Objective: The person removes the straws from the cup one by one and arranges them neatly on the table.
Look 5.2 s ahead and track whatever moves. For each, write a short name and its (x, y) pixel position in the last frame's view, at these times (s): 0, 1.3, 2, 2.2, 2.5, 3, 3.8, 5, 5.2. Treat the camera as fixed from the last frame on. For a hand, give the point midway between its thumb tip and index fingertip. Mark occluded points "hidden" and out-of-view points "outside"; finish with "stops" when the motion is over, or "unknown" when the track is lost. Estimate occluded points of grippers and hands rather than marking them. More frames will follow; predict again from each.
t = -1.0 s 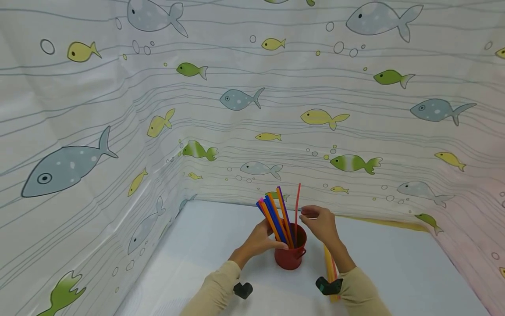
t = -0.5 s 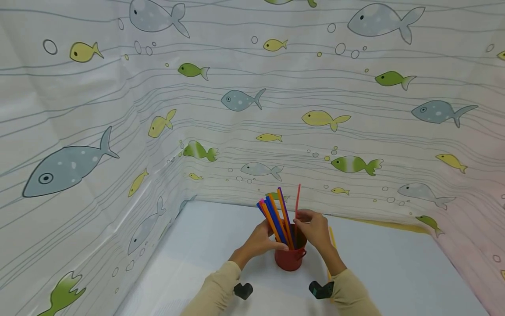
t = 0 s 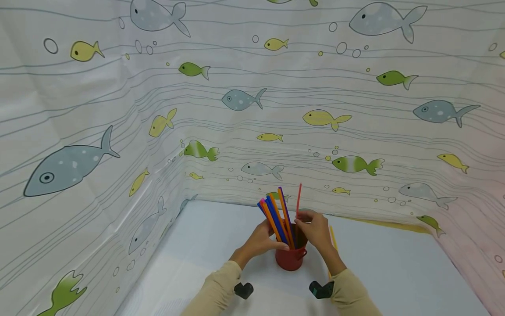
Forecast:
thin pinkish-red straw: (297, 215) (336, 180) (346, 225) (348, 239) (349, 248) (347, 257) (346, 262) (339, 248) (339, 248)
right hand: (292, 218) (331, 179) (341, 215) (342, 228) (343, 239) (341, 249) (339, 252) (309, 228) (301, 223)

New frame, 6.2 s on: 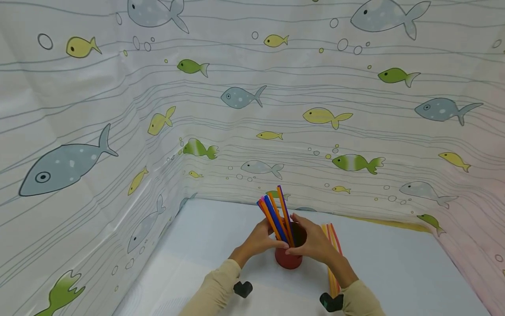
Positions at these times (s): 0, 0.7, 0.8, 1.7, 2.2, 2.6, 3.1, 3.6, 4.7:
orange straw: hidden hidden hidden (272, 223) (274, 223) (275, 223) (275, 223) (271, 214) (252, 197)
left hand: (281, 232) (281, 232) (281, 231) (267, 227) (270, 227) (273, 227) (273, 227) (270, 214) (247, 184)

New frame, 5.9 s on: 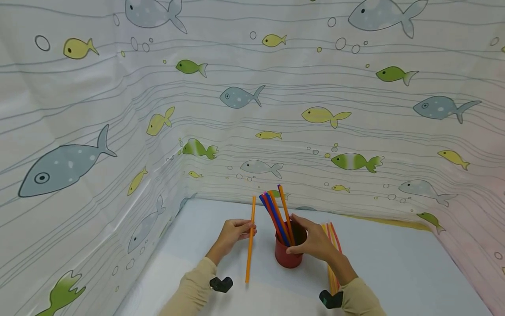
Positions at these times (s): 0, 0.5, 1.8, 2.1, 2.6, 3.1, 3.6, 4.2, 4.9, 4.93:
orange straw: (251, 240) (252, 248) (252, 254) stops
left hand: (248, 224) (250, 233) (251, 242) (251, 242) (250, 242) (248, 240) (250, 220) (260, 213) (268, 215) (268, 215)

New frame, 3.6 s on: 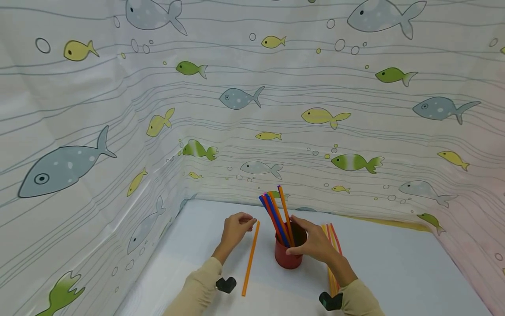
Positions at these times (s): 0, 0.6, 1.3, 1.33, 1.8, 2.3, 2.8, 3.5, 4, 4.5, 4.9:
blue straw: (273, 220) (273, 220) (273, 220) (273, 220) (273, 220) (271, 215) (261, 204) (243, 190) (241, 204) (240, 222) (239, 235)
left hand: (250, 221) (260, 214) (267, 216) (268, 216) (267, 215) (265, 210) (253, 197) (232, 177) (231, 188) (233, 202) (237, 214)

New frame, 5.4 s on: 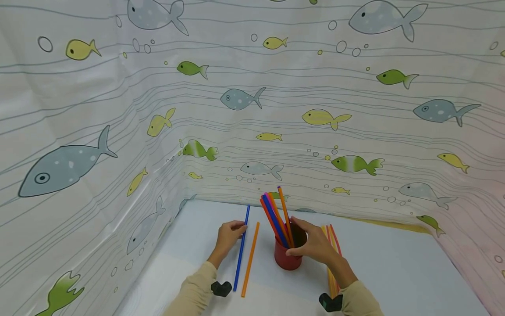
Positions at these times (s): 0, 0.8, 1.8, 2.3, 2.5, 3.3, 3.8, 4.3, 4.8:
blue straw: (241, 248) (244, 255) (243, 256) (246, 261) stops
left hand: (241, 226) (245, 234) (246, 236) (245, 236) (245, 236) (246, 222) (257, 220) (265, 225) (269, 226)

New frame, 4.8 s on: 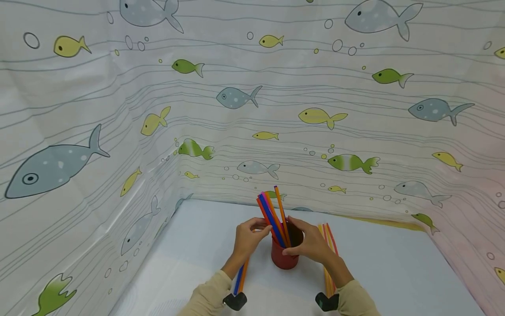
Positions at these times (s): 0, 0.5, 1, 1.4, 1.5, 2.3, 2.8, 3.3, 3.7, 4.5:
thick red straw: (270, 223) (270, 223) (269, 222) (266, 216) (264, 215) (256, 206) (242, 195) (238, 209) (238, 228) (235, 246)
left hand: (266, 226) (265, 226) (263, 224) (259, 215) (258, 214) (248, 201) (235, 188) (233, 196) (236, 212) (235, 231)

